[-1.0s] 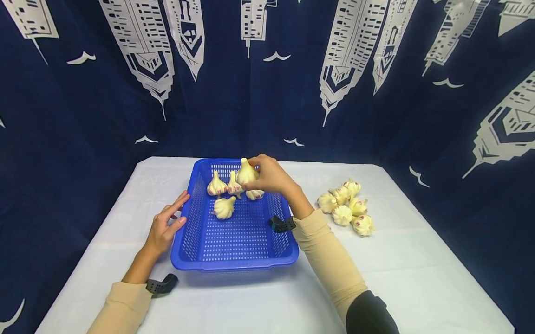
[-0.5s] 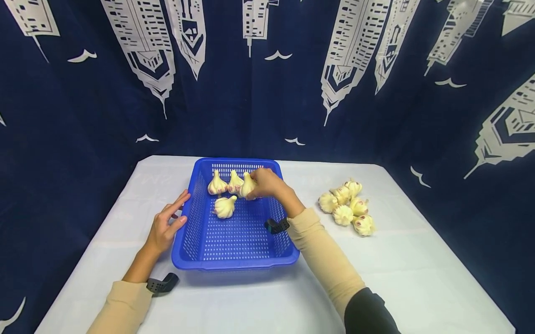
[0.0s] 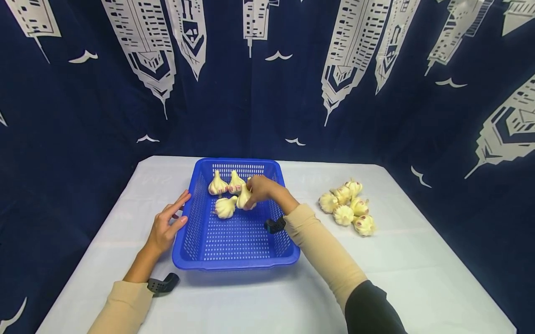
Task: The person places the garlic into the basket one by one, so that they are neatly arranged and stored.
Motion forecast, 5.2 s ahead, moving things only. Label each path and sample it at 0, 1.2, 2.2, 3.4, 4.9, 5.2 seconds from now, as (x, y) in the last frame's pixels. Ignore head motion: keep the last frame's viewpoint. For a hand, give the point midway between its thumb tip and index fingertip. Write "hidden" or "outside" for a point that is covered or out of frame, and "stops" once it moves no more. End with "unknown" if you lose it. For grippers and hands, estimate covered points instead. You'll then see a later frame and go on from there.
right hand: (253, 204) (249, 201) (249, 189) (272, 180) (330, 193) (338, 198)

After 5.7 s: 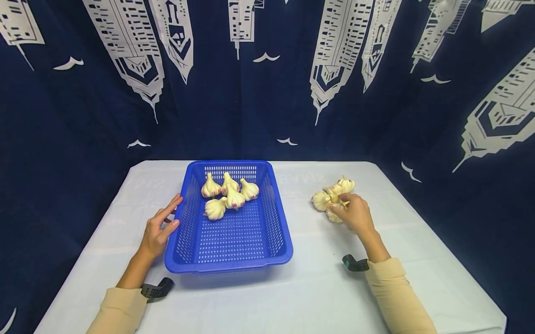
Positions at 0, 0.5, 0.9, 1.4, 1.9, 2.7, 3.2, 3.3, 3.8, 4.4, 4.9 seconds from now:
white garlic bulb: (334, 214) (334, 214) (333, 210) (331, 211) (331, 209) (342, 204) (340, 195) (338, 193) (328, 191) (321, 190) (314, 188)
right hand: (342, 202) (341, 205) (338, 206) (337, 207) (337, 208) (348, 198) (346, 195) (345, 194) (335, 192) (326, 191) (320, 188)

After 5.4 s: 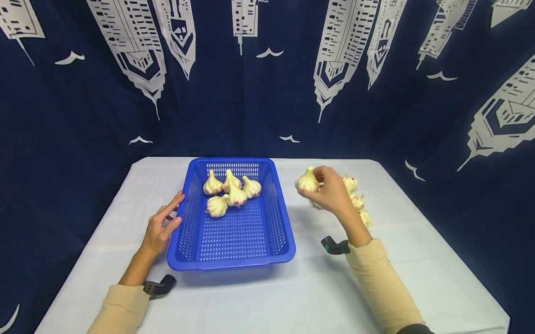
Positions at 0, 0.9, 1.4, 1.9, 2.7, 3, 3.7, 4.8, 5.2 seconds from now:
white garlic bulb: (308, 182) (265, 179) (258, 186) (256, 191) (252, 191) (254, 194) (254, 200) stops
right hand: (312, 184) (270, 181) (263, 187) (264, 192) (257, 191) (262, 195) (261, 202) (262, 184) (268, 180)

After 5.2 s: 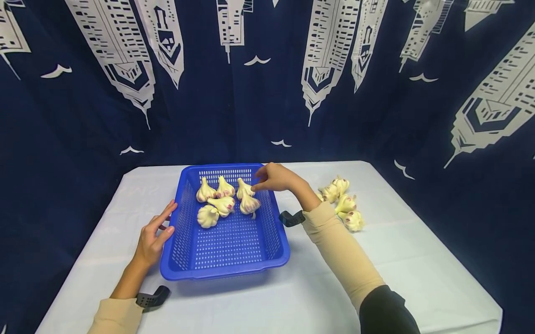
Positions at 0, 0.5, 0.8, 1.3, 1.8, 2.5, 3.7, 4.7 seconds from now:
right hand: (260, 184) (274, 180) (289, 180) (300, 183) (312, 189) (317, 195) (320, 201) (320, 201)

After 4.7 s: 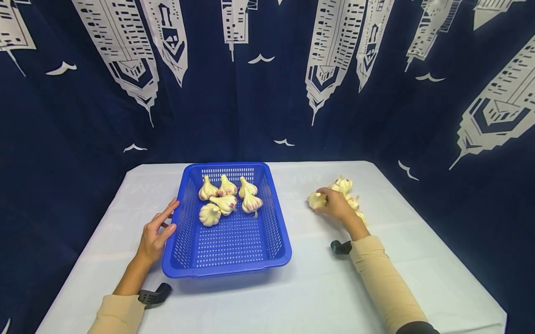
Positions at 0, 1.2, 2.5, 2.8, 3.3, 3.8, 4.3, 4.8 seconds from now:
white garlic bulb: (317, 200) (309, 189) (297, 183) (290, 181) (280, 182) (269, 185) (253, 187) (240, 188)
right hand: (323, 201) (318, 189) (304, 185) (299, 185) (287, 187) (276, 188) (261, 190) (250, 192)

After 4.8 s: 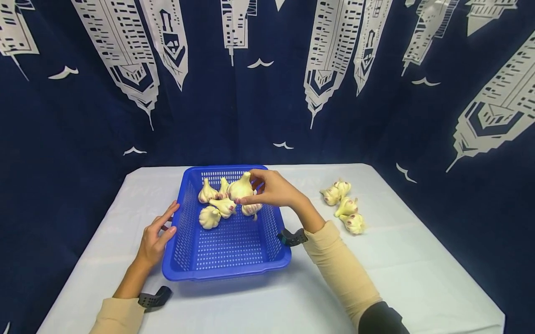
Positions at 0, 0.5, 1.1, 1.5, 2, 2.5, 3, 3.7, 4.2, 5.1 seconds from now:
white garlic bulb: (240, 190) (225, 195) (209, 217) (203, 219) (197, 230) (200, 236) (200, 235) (201, 228) stops
right hand: (249, 194) (234, 201) (219, 220) (213, 222) (207, 233) (210, 239) (210, 236) (208, 226) (207, 219) (230, 196)

